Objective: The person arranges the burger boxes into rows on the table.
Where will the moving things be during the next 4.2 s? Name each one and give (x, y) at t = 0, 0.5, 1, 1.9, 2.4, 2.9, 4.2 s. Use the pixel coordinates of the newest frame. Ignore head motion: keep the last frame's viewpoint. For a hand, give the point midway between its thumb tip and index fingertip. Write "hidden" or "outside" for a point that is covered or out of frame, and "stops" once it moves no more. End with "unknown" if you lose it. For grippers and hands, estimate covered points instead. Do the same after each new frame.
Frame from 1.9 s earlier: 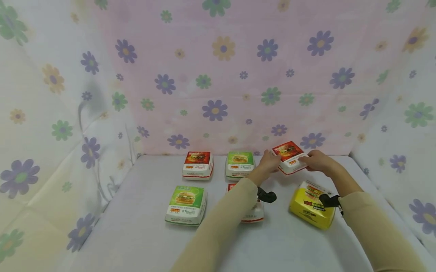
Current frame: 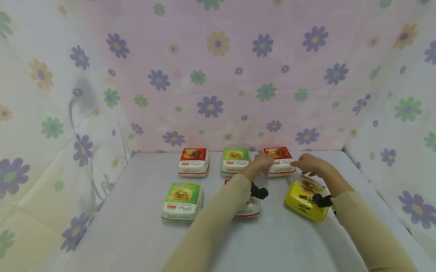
left hand: (262, 154) (262, 157) (262, 158) (273, 163) (283, 183) (288, 194) (285, 192)
right hand: (289, 165) (287, 167) (287, 167) (298, 172) (307, 176) (314, 184) (319, 196)

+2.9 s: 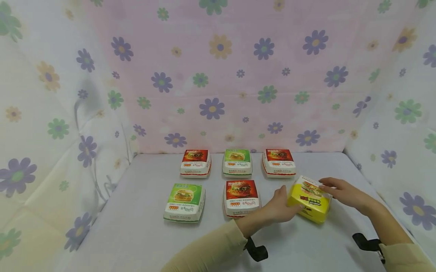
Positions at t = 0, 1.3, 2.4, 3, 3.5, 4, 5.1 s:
right hand: (315, 185) (320, 197) (307, 178) (314, 188) (319, 193) (312, 189) (312, 199)

